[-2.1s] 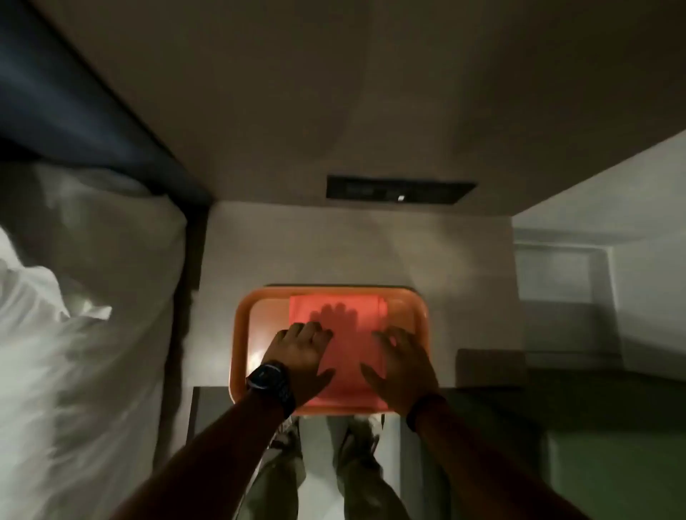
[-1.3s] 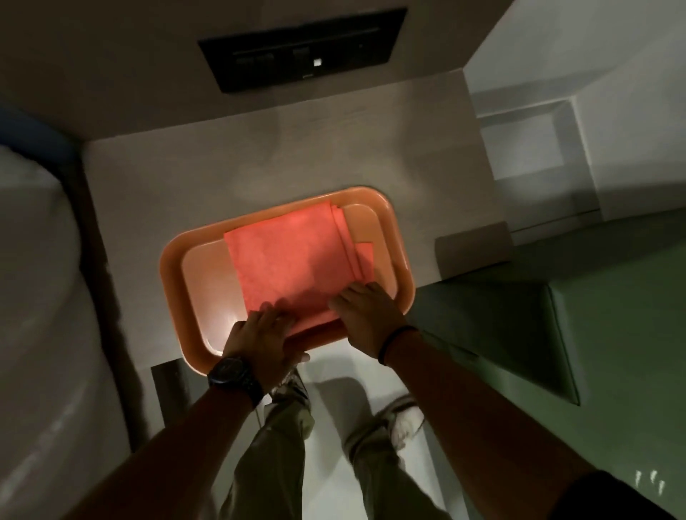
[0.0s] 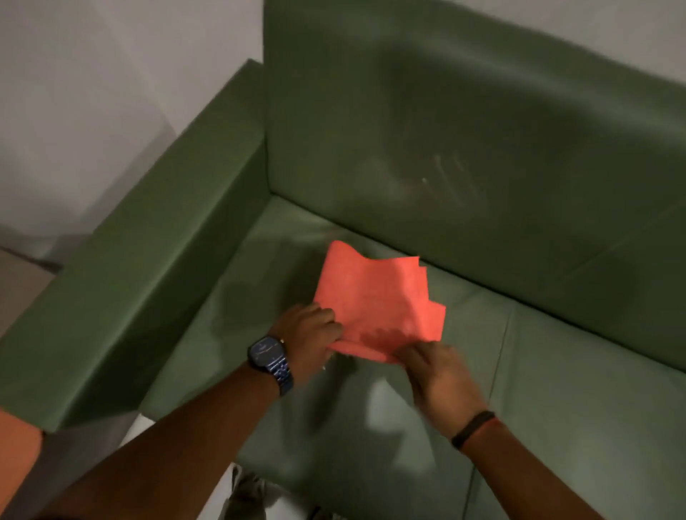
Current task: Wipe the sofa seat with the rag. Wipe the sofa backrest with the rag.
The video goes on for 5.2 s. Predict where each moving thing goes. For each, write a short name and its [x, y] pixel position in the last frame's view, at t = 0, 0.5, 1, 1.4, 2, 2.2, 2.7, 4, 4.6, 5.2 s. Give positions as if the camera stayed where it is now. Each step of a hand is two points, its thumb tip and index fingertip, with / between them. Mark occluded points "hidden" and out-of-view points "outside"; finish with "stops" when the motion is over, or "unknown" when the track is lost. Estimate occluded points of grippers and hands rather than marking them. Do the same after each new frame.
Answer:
folded red-orange rag: [377, 302] [351, 345] [340, 360] [353, 356] [322, 361] [328, 364] [408, 282] [460, 188] [463, 182] [533, 275]
left hand: [323, 365]/[331, 347] [274, 418]/[271, 325] [276, 414]/[271, 324] [273, 418]/[269, 326] [277, 392]/[271, 389] [299, 389]/[280, 388] [365, 276]/[364, 258] [380, 190]/[416, 97] [418, 163]/[408, 145] [510, 251]/[513, 245]
right hand: [408, 374]/[398, 362] [326, 352]/[348, 322] [322, 377]/[332, 341] [333, 374]/[346, 338] [286, 333]/[281, 331] [290, 334]/[286, 333] [429, 284]/[430, 258] [427, 219]/[427, 171] [451, 205]/[460, 146] [533, 278]/[538, 267]

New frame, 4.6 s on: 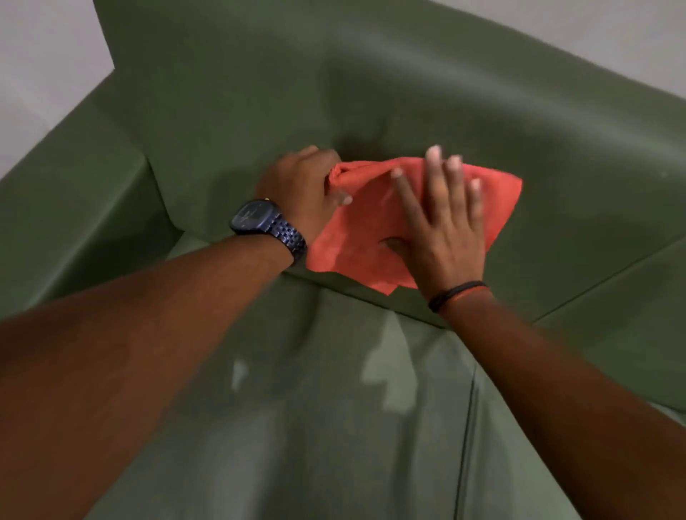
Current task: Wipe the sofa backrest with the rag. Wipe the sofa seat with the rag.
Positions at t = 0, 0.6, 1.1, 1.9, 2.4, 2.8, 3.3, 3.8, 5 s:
folded red-orange rag: [407, 220] [499, 344] outside outside outside outside outside outside outside
left hand: [348, 196]/[331, 173] [473, 320]/[477, 313] outside outside outside outside outside outside outside
right hand: [397, 242]/[400, 171] [504, 342]/[509, 328] outside outside outside outside/[599, 515] outside outside outside

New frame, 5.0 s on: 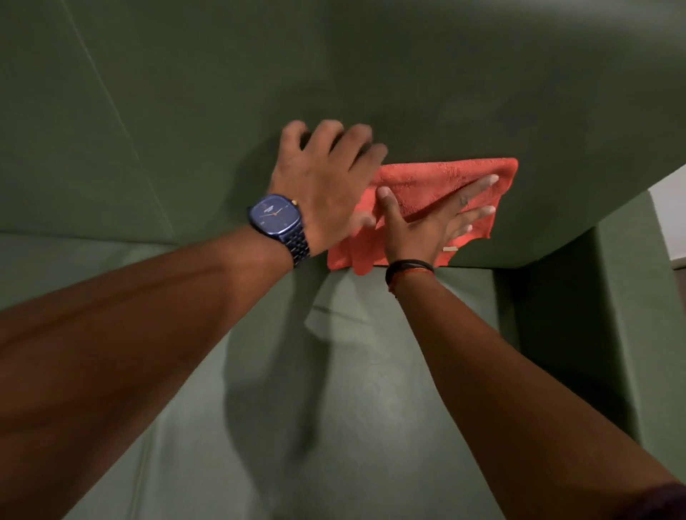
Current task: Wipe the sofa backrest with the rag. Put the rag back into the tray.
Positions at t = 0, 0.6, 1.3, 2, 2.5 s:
folded red-orange rag: [420, 211] [406, 221] hidden hidden hidden
left hand: [365, 212]/[369, 147] [351, 176]/[359, 170] unknown
right hand: [374, 180]/[484, 179] [472, 184]/[470, 183] unknown

